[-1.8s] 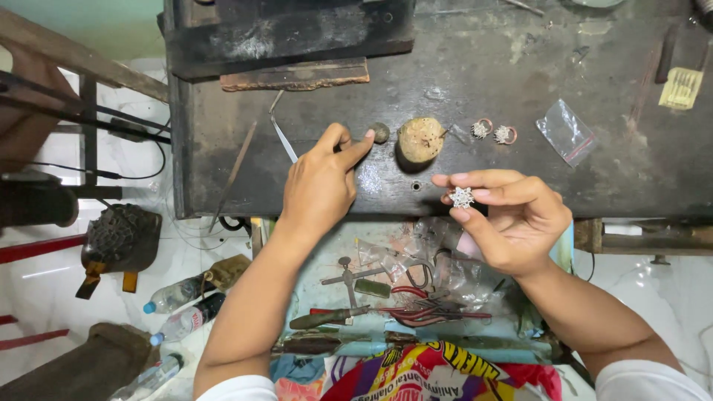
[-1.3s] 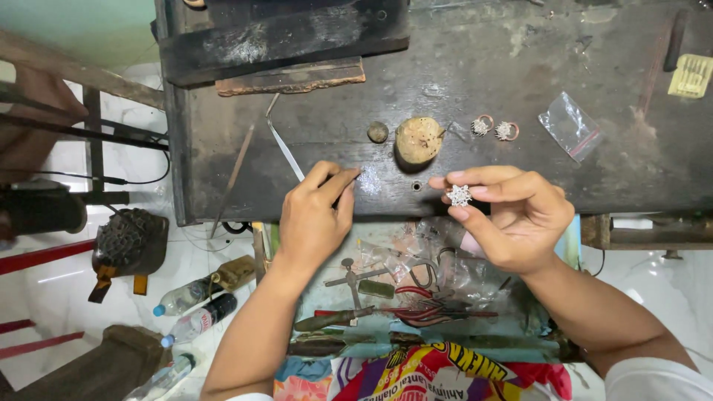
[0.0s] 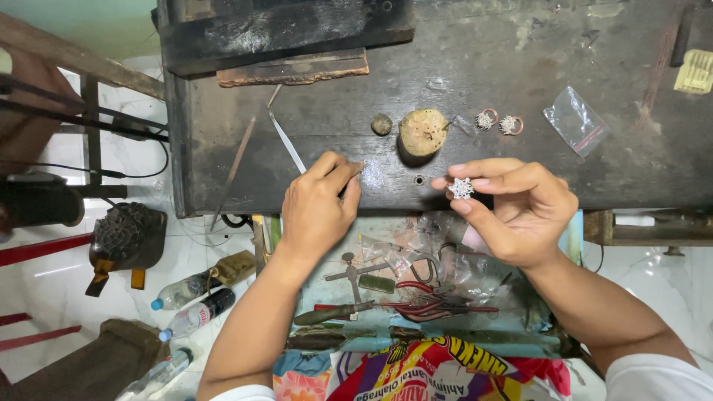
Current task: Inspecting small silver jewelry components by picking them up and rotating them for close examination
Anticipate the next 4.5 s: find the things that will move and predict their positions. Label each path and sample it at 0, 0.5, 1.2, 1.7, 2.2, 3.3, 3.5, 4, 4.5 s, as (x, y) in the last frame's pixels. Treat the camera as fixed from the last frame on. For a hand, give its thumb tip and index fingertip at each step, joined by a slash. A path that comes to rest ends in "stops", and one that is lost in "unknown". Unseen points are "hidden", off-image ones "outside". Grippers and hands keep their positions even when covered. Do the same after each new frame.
silver flower-cluster ring: (460, 188) (461, 187) (461, 187) (462, 185) (477, 176) (454, 191) stops
left hand: (353, 178)/(361, 170) (350, 178)/(359, 170) (342, 176)/(353, 169) (348, 172)/(356, 164) (351, 174)/(356, 163) (408, 208)/(431, 197) (407, 208)/(439, 199) stops
right hand: (448, 204)/(475, 193) (447, 204)/(474, 193) (448, 203)/(473, 191) (454, 199)/(476, 185) (472, 190)/(503, 175) (453, 205)/(476, 189) (453, 207)/(477, 190) (450, 206)/(474, 197) (450, 205)/(471, 196)

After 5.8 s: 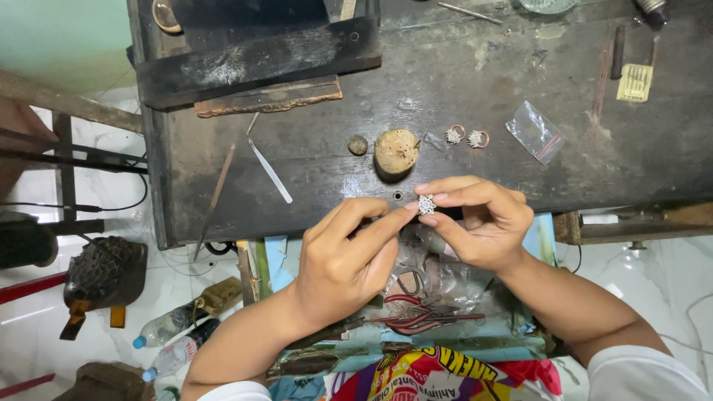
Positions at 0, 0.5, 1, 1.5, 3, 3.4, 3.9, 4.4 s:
left hand: (385, 219)/(411, 207) (387, 223)/(412, 207) (387, 225)/(409, 207) (387, 226)/(410, 208) (388, 233)/(411, 208) (389, 237)/(410, 207) (385, 234)/(407, 210) (406, 215)/(422, 203)

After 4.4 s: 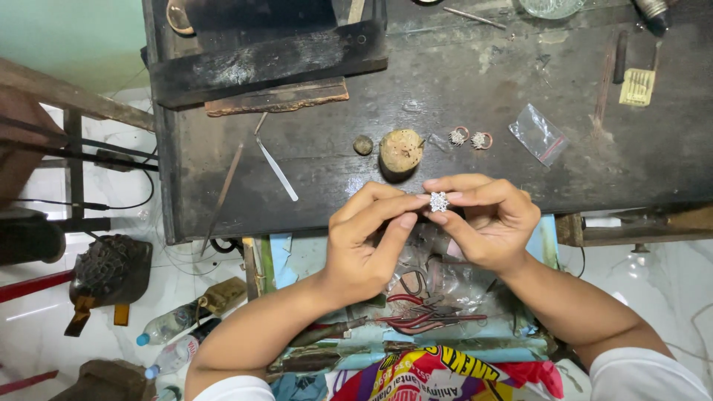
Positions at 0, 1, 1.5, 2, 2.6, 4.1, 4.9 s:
silver flower-cluster ring: (438, 202) (444, 203) (441, 207) (447, 211) (447, 206) (496, 132) (497, 128)
left hand: (410, 211)/(426, 199) (420, 224)/(427, 201) (424, 222)/(432, 208) (428, 224)/(439, 226) (419, 215)/(435, 223) (343, 167)/(360, 152) (328, 205)/(337, 191)
right hand: (432, 215)/(451, 204) (434, 215)/(453, 208) (434, 217)/(454, 219) (440, 217)/(460, 224) (437, 209)/(458, 216) (491, 140)/(541, 106) (494, 133)/(537, 112)

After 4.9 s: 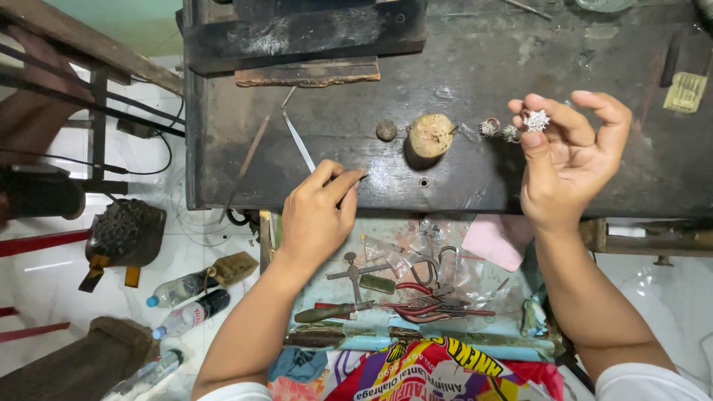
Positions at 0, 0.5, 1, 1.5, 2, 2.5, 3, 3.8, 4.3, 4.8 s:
silver flower-cluster ring: (536, 120) (520, 129) (511, 132) (502, 135) (486, 151) (476, 165) (478, 167) (474, 169) stops
left hand: (351, 185)/(361, 172) (356, 185)/(362, 175) (358, 186)/(360, 178) (357, 186)/(364, 180) (433, 175)/(453, 166) (445, 178)/(470, 171) (444, 180)/(468, 174) (443, 181)/(464, 174) (441, 182)/(463, 178) (441, 182)/(460, 183)
right hand: (531, 125)/(580, 107) (516, 135)/(558, 114) (509, 138)/(524, 122) (499, 142)/(513, 122) (485, 160)/(495, 141) (477, 171)/(481, 154) (475, 175)/(479, 159) (469, 176)/(478, 161) (469, 177)/(477, 162) (464, 179)/(473, 166)

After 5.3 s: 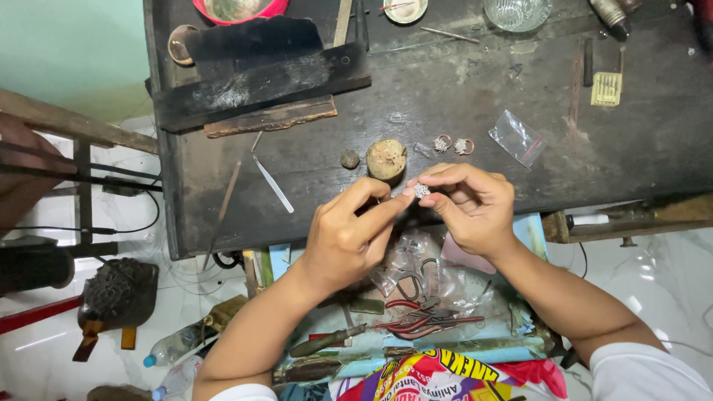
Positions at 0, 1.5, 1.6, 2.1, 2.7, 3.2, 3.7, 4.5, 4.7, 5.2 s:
silver flower-cluster ring: (421, 190) (432, 206) (434, 208) (436, 212) (431, 211) (432, 213) (433, 203) (430, 204) (429, 204) (430, 210)
left hand: (393, 205)/(409, 203) (403, 225)/(425, 220) (404, 226)/(425, 223) (404, 228)/(427, 223) (407, 228)/(424, 222) (407, 228)/(427, 228) (407, 220)/(421, 212) (411, 223)/(417, 209) (412, 222)/(419, 210) (417, 224)/(426, 220)
right hand: (417, 196)/(423, 183) (433, 213)/(443, 207) (436, 216)/(445, 209) (431, 223)/(446, 216) (430, 219)/(442, 215) (428, 213)/(440, 219) (432, 215)/(446, 205) (424, 217)/(443, 205) (423, 217)/(444, 211) (425, 217)/(445, 220)

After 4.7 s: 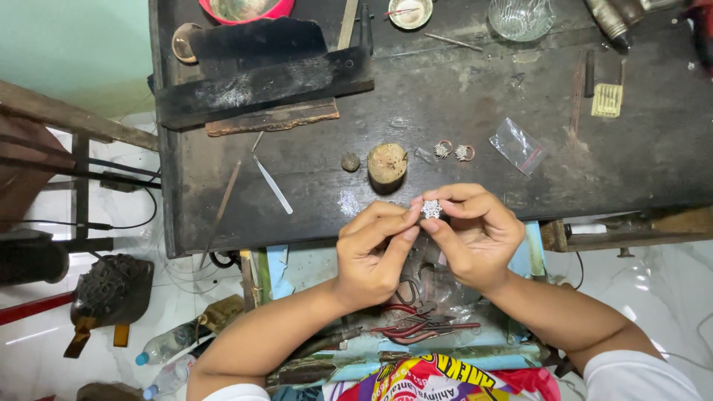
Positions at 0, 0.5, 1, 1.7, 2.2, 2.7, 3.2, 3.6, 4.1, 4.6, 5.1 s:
silver flower-cluster ring: (431, 208) (432, 214) (435, 209) (439, 211) (441, 201) (444, 193) (438, 190) (433, 189) (434, 190) (431, 193) (428, 195)
left hand: (414, 225)/(422, 214) (419, 227)/(428, 223) (415, 222)/(428, 224) (384, 212)/(395, 200) (333, 189)/(344, 182) (331, 180)/(343, 169) (321, 189)/(337, 176) (326, 204)/(332, 197) stops
right hand: (425, 221)/(445, 215) (427, 221)/(446, 225) (432, 214)/(452, 221) (433, 221)/(450, 215) (437, 211)/(456, 204) (438, 203)/(464, 195) (432, 200)/(457, 192) (427, 199)/(451, 190) (428, 202)/(450, 190) (426, 205)/(448, 195) (425, 207)/(445, 195)

